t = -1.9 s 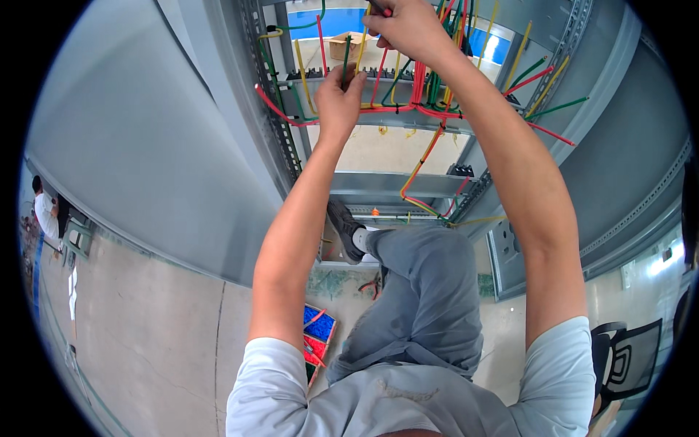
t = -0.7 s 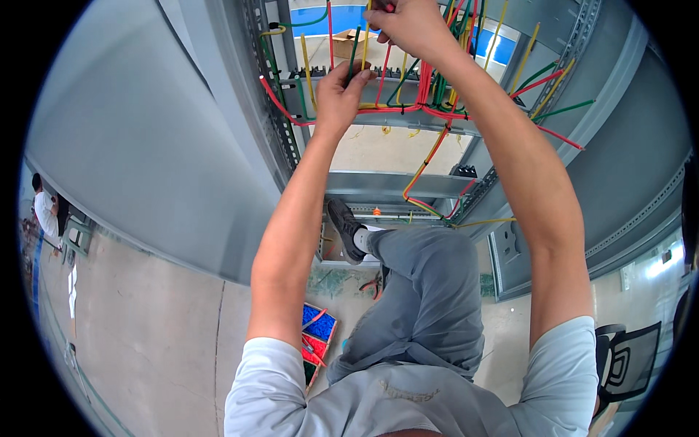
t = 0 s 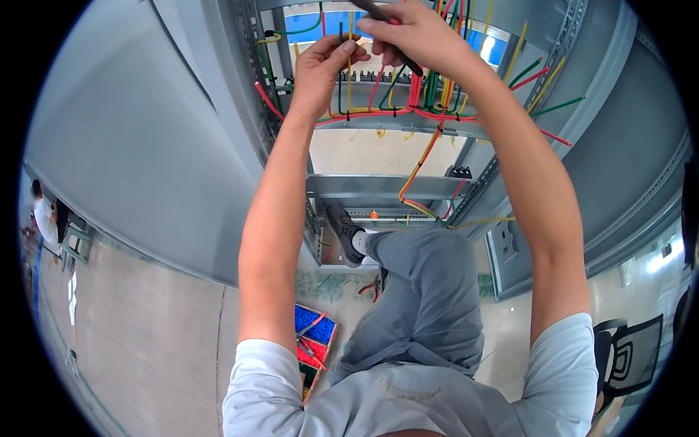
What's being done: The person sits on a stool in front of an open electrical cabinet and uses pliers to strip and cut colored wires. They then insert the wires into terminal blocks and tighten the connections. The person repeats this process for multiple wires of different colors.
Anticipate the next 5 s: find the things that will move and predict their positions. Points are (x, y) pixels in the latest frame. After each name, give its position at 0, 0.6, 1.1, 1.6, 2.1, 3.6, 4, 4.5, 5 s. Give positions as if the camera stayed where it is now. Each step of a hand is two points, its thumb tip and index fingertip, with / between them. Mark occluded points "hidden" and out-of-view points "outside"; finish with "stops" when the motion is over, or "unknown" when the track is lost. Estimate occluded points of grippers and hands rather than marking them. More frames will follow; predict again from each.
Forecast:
dark metal pliers: (384, 24) (416, 44) (387, 18) hidden hidden (479, 262) (493, 271) (493, 272) (497, 267)
yellow wire: (349, 60) (354, 61) (352, 64) (352, 65) (352, 66) (370, 42) (364, 47) (363, 57) (360, 50)
red wire: (377, 83) (377, 83) (377, 83) (377, 83) (377, 83) (377, 83) (377, 83) (377, 83) (397, 70)
left hand: (355, 42)/(362, 34) (352, 36)/(363, 31) (351, 32)/(360, 29) (354, 35)/(362, 31) (355, 34)/(361, 32) (406, 103)/(394, 68) (399, 52)/(362, 27) (385, 54)/(377, 46) (378, 44)/(378, 39)
right hand: (370, 24)/(377, 40) (414, 65)/(424, 69) (418, 31)/(418, 30) (402, 32)/(400, 29) (409, 24)/(415, 25) (470, 262)/(465, 247) (485, 276)/(483, 261) (491, 272)/(484, 261) (496, 268)/(486, 259)

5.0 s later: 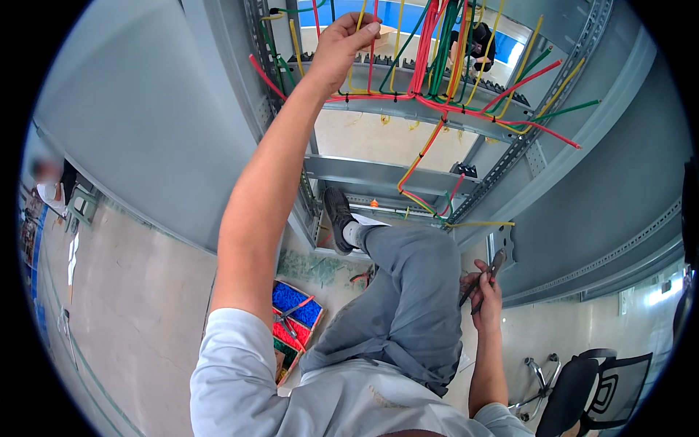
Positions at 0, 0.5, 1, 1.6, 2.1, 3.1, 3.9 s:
dark metal pliers: (488, 273) (491, 250) (479, 242) stops
right hand: (486, 274)/(478, 263) (483, 252)/(480, 241) (471, 246)/(466, 235) (468, 246)/(465, 237) (469, 247)/(461, 248) (468, 248)/(464, 238) (468, 247)/(465, 238)

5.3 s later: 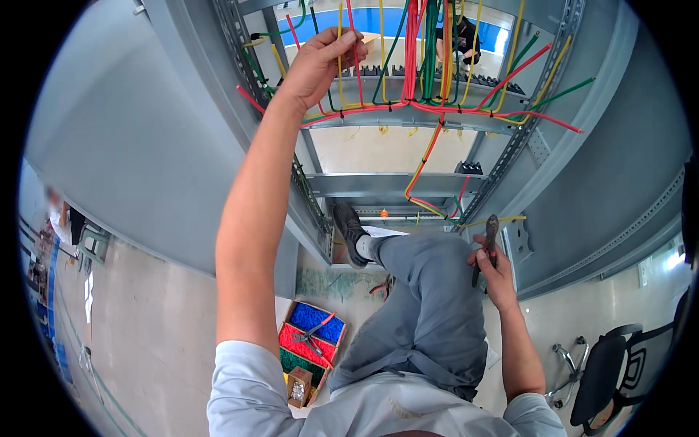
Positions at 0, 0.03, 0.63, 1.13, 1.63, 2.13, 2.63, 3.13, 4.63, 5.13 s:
dark metal pliers: (489, 243) (489, 242) (444, 90) (393, 10) (392, 12) (390, 16) outside (473, 59) outside (417, 16)
yellow wire: (340, 57) (340, 56) (339, 33) (345, 33) (347, 34) (346, 37) (338, 36) (334, 17) stops
red wire: (356, 55) (356, 52) (357, 41) (360, 43) (359, 43) (358, 48) (364, 68) (367, 47) (368, 54) (371, 53)
green wire: (390, 52) (390, 52) (390, 52) (390, 52) (390, 52) (390, 52) (390, 52) (390, 52) (380, 28) (371, 33)
left hand: (351, 32)/(361, 37) (352, 32)/(361, 37) (357, 28)/(362, 25) (357, 30)/(367, 22) (357, 32)/(366, 19) (357, 38)/(369, 26) (357, 34)/(353, 16) (395, 47)/(388, 29) (377, 25)/(393, 29) (375, 22)/(388, 19)
right hand: (481, 252)/(476, 239) (481, 252)/(476, 239) (458, 110)/(453, 85) (422, 21)/outside (411, 21)/outside (417, 23)/(416, 6) (433, 13)/(445, 14) (461, 74)/(462, 84) outside/(412, 10) (446, 26)/(437, 6)

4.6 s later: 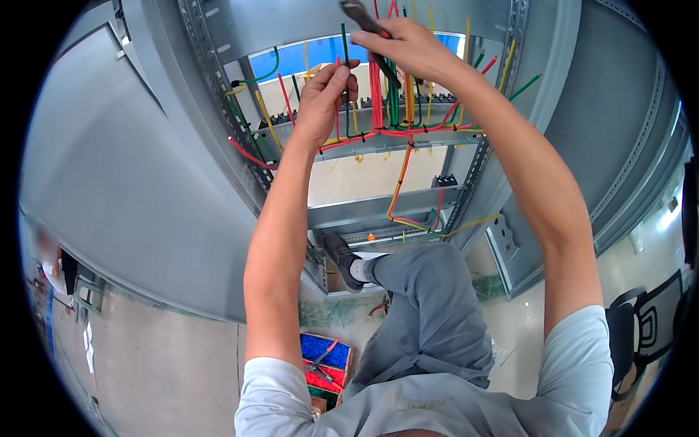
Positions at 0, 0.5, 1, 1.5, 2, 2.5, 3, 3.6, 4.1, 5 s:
dark metal pliers: (372, 29) (377, 53) (369, 48) (368, 51) (365, 47) (365, 46) (374, 40) (383, 123) (338, 110) (316, 91)
red wire: (337, 93) (339, 92) (343, 66) (339, 63) (337, 57) (332, 58) (338, 55) (331, 76) stops
green wire: (346, 71) (340, 76) (341, 76) (347, 69) (343, 72) (341, 97) (346, 98) (354, 83) stops
left hand: (343, 67)/(357, 67) (341, 64)/(352, 59) (347, 70)/(351, 59) (344, 68)/(350, 60) (342, 62)/(348, 57) (341, 62)/(346, 57) (346, 61)/(352, 56) (316, 146)/(313, 156) (311, 121)/(313, 137) (310, 120)/(307, 120)
right hand: (356, 42)/(372, 49) (403, 58)/(393, 41) (395, 57)/(390, 43) (395, 58)/(394, 47) (384, 53)/(386, 41) (382, 53)/(394, 48) (387, 49)/(391, 43) (373, 140)/(381, 134) (333, 128)/(333, 119) (308, 111)/(312, 92)

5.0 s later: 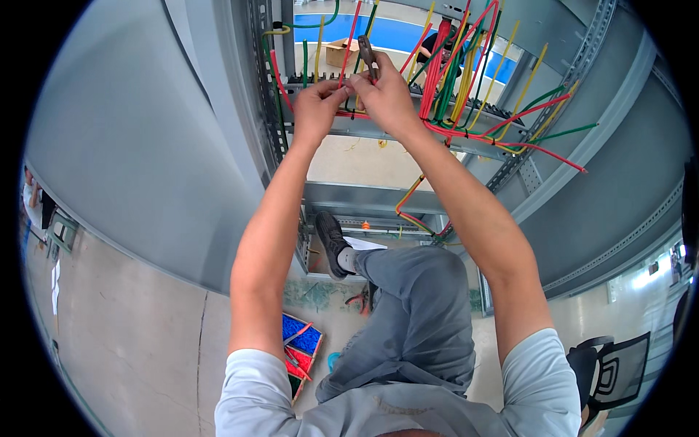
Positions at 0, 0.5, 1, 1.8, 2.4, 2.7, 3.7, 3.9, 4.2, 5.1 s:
dark metal pliers: (369, 59) (363, 63) (368, 54) (366, 85) (484, 256) (490, 260) (449, 29) (446, 30) (447, 30) (496, 57)
red wire: (416, 48) (416, 48) (416, 48) (416, 48) (407, 53) (396, 64) (400, 62) (399, 66) (400, 65) (397, 60)
green wire: (426, 63) (426, 63) (426, 63) (426, 63) (426, 63) (410, 66) stops
yellow wire: (421, 44) (421, 44) (421, 44) (421, 44) (421, 44) (421, 44) (418, 69) (416, 72) stops
green wire: (360, 52) (347, 61) (352, 61) (378, 61) stops
left hand: (349, 88)/(344, 88) (345, 86)/(348, 90) (348, 83)/(349, 88) (343, 91)/(342, 93) (430, 68)/(401, 31) (418, 50)/(412, 43) (424, 57)/(423, 43) (424, 58)/(424, 44) (424, 58)/(424, 48) (422, 57)/(419, 45)
right hand: (354, 78)/(362, 59) (351, 83)/(354, 68) (354, 71)/(360, 71) (361, 101)/(366, 97) (467, 258)/(463, 245) (477, 263)/(471, 254) (471, 40)/(474, 28) (469, 41)/(471, 30) (471, 38)/(474, 27) (463, 88)/(481, 94)

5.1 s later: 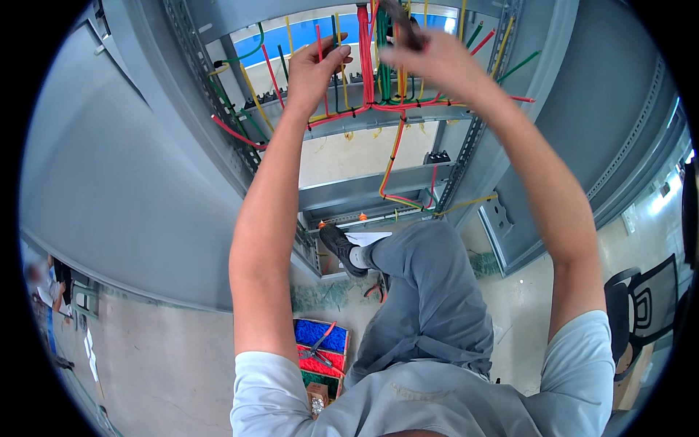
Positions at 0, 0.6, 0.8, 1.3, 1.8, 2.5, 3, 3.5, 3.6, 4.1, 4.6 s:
dark metal pliers: (404, 24) (483, 217) (472, 230) (421, 84) (379, 15) (374, 18) (458, 75) (459, 203) (460, 201) (455, 114) (404, 8)
red wire: (321, 60) (322, 35) stops
green wire: (335, 63) (354, 28) stops
yellow wire: (343, 66) (344, 21) (344, 21) (346, 42) (348, 37) (346, 54) (342, 28) stops
left hand: (346, 49)/(343, 38) (384, 70)/(369, 37) (377, 63)/(338, 32) (356, 43)/(333, 26) (353, 33)/(358, 30) (352, 35)/(357, 33) (371, 66)/(351, 36) (383, 59)/(367, 55) (380, 58)/(366, 53) (377, 34)/(383, 35) (376, 30)/(385, 38)
right hand: (380, 64)/(404, 63) (480, 222)/(466, 212) (467, 234)/(455, 235) (428, 99)/(425, 81) (394, 30)/(397, 10) (401, 29)/(406, 24) (438, 93)/(444, 106) (451, 209)/(449, 218) (453, 208)/(450, 217) (456, 121)/(460, 117) (416, 25)/(421, 15)

